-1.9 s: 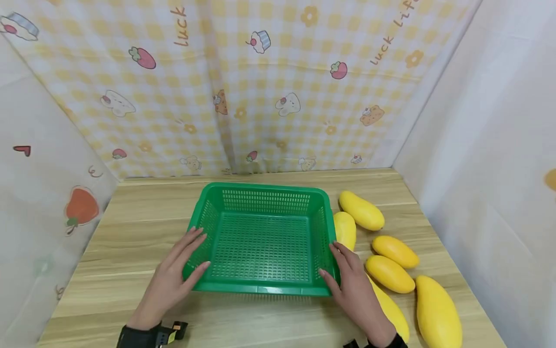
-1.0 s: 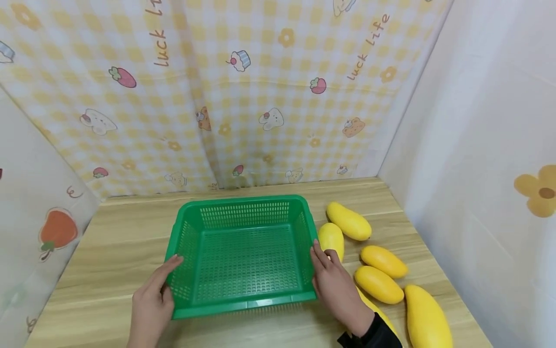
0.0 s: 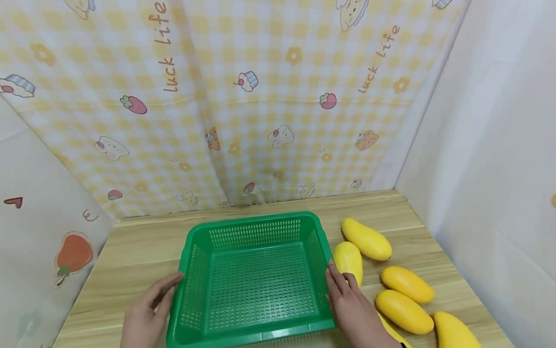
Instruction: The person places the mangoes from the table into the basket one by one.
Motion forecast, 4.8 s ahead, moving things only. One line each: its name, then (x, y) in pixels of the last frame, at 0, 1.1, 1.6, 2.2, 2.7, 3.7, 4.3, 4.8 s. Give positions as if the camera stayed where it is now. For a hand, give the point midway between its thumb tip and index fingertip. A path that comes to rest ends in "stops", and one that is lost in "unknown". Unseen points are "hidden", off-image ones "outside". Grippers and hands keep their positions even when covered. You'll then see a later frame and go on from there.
yellow mango: (348, 262) (348, 262) (348, 262) (346, 270) (346, 271) (363, 276) (358, 250) (318, 249)
left hand: (173, 283) (182, 271) stops
right hand: (323, 286) (343, 271) (354, 262) (346, 273) (342, 270) (372, 272) (367, 249) (328, 249)

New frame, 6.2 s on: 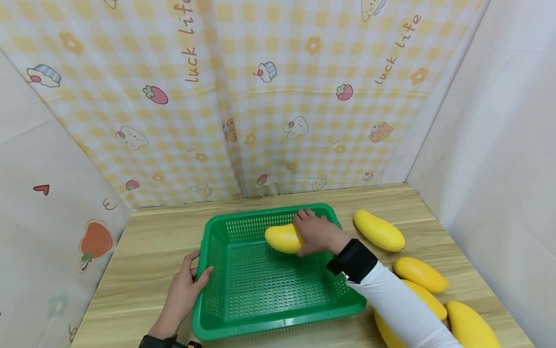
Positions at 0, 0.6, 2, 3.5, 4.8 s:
right hand: (292, 240) (293, 243) (300, 237) (364, 235) (374, 234)

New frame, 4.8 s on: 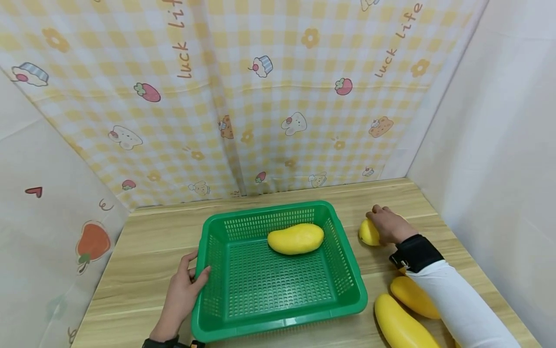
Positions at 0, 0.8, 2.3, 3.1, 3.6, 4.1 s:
yellow mango: (374, 231) (373, 228) (337, 197) (293, 210) (264, 231) (248, 245)
right hand: (375, 231) (372, 230) (334, 199) (289, 211) (260, 231) (243, 246)

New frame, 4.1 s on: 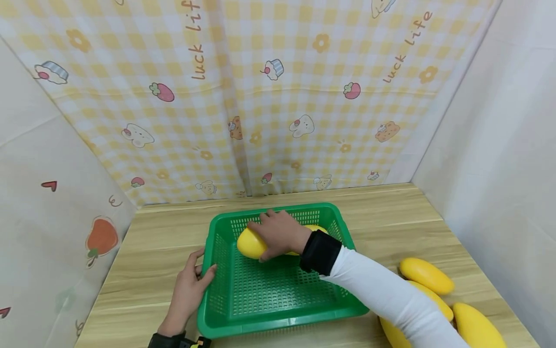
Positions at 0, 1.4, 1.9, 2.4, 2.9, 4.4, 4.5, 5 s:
yellow mango: (255, 244) (241, 258) (244, 248) (242, 248) (243, 248) (254, 248) stops
right hand: (250, 244) (236, 260) (238, 252) (236, 252) (235, 253) (328, 223) (337, 229) (359, 252)

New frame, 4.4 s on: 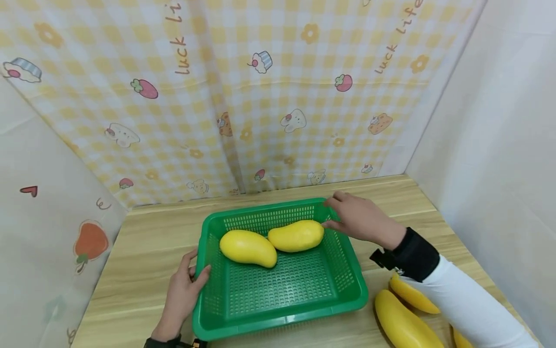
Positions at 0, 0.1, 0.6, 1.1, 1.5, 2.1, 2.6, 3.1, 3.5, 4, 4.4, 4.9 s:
yellow mango: (405, 323) (405, 323) (405, 323) (405, 323) (405, 323) (398, 318) (398, 318) (401, 300) (397, 273) (372, 253) (353, 244) (324, 237)
right hand: (322, 220) (331, 226) (354, 248) (371, 277) (383, 311) (398, 331) (400, 332) (408, 314) (405, 287) (379, 258) (361, 251) (333, 246)

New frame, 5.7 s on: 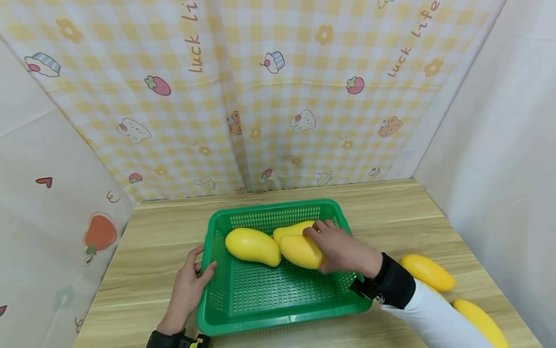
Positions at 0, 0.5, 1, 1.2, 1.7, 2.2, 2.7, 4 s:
yellow mango: (305, 252) (304, 260) (304, 265) (305, 265) (304, 266) (305, 269) (306, 270) (310, 267)
right hand: (310, 254) (309, 261) (307, 265) (307, 266) (308, 271) (309, 275) (306, 273) (382, 251)

